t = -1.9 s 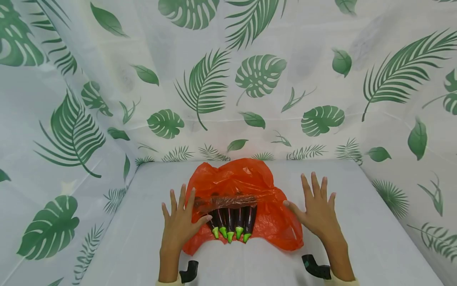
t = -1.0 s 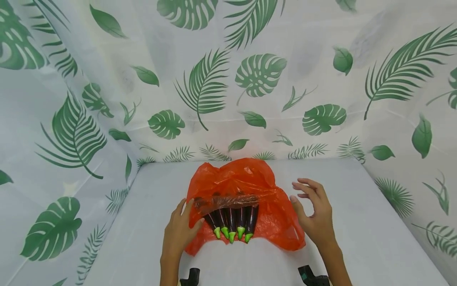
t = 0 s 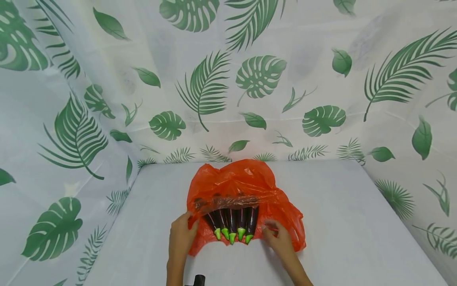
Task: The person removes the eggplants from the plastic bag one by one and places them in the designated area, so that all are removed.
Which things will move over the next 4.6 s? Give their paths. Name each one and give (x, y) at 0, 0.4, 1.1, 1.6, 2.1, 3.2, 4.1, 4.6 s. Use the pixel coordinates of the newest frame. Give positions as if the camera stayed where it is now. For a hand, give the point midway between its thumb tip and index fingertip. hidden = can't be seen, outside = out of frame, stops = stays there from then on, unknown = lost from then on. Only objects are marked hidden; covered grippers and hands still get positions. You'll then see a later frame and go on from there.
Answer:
dark purple eggplant with green stem: (252, 221) (252, 221) (252, 221) (253, 221) (253, 221) (259, 224) (256, 237) (250, 246)
right hand: (270, 223) (270, 219) (263, 216) (260, 214) (260, 214) (267, 218) (266, 231) (257, 238)

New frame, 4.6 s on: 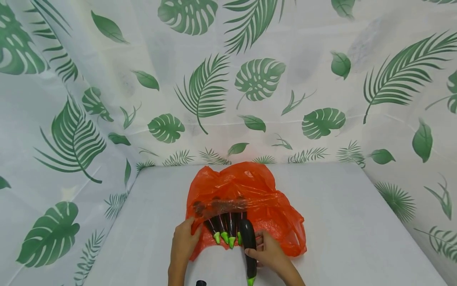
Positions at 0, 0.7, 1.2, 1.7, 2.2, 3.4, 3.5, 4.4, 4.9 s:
dark purple eggplant with green stem: (250, 250) (247, 242) (265, 220) (298, 200) (324, 196) (313, 212) (312, 212) stops
right hand: (257, 242) (255, 234) (274, 210) (308, 193) (335, 191) (322, 207) stops

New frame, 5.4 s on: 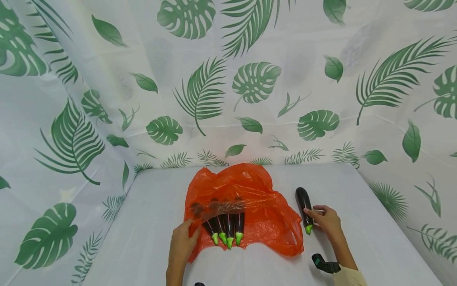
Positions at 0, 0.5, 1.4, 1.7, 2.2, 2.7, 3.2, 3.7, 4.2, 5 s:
right hand: (317, 208) (317, 208) (316, 190) (278, 214) (256, 233) (258, 222) (251, 220) (246, 217) (245, 218) (249, 224)

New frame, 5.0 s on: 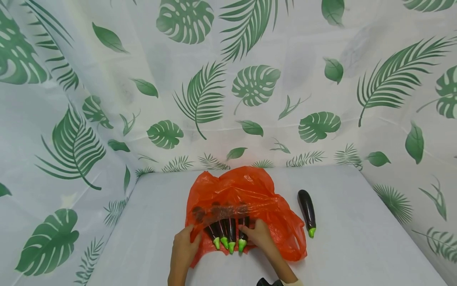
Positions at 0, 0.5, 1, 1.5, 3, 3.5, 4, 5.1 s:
dark purple eggplant with green stem: (243, 229) (249, 235) (246, 247) (243, 259) (326, 204) (328, 213) (323, 213) (319, 212)
right hand: (250, 228) (257, 233) (255, 247) (251, 258) (334, 202) (336, 210) (332, 210) (328, 210)

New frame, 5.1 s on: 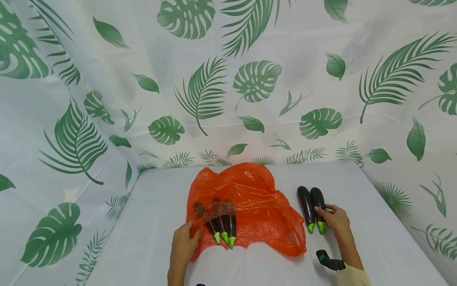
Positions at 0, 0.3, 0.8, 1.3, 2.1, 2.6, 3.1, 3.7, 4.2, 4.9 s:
right hand: (328, 207) (329, 208) (330, 208) (332, 207) (334, 196) (293, 199) (249, 233) (246, 223) (241, 222) (237, 223)

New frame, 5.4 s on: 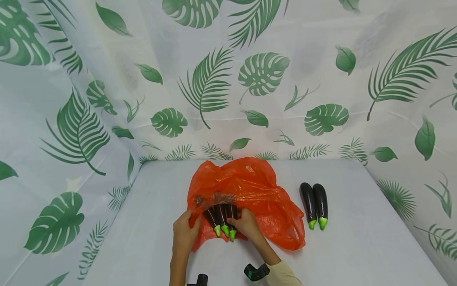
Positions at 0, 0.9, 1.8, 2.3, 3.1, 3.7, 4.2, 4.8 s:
dark purple eggplant with green stem: (232, 218) (235, 222) (239, 228) (239, 233) (233, 248) (251, 223) (276, 199) (313, 186)
right hand: (239, 217) (243, 218) (245, 229) (244, 234) (240, 243) (259, 218) (286, 198) (321, 187)

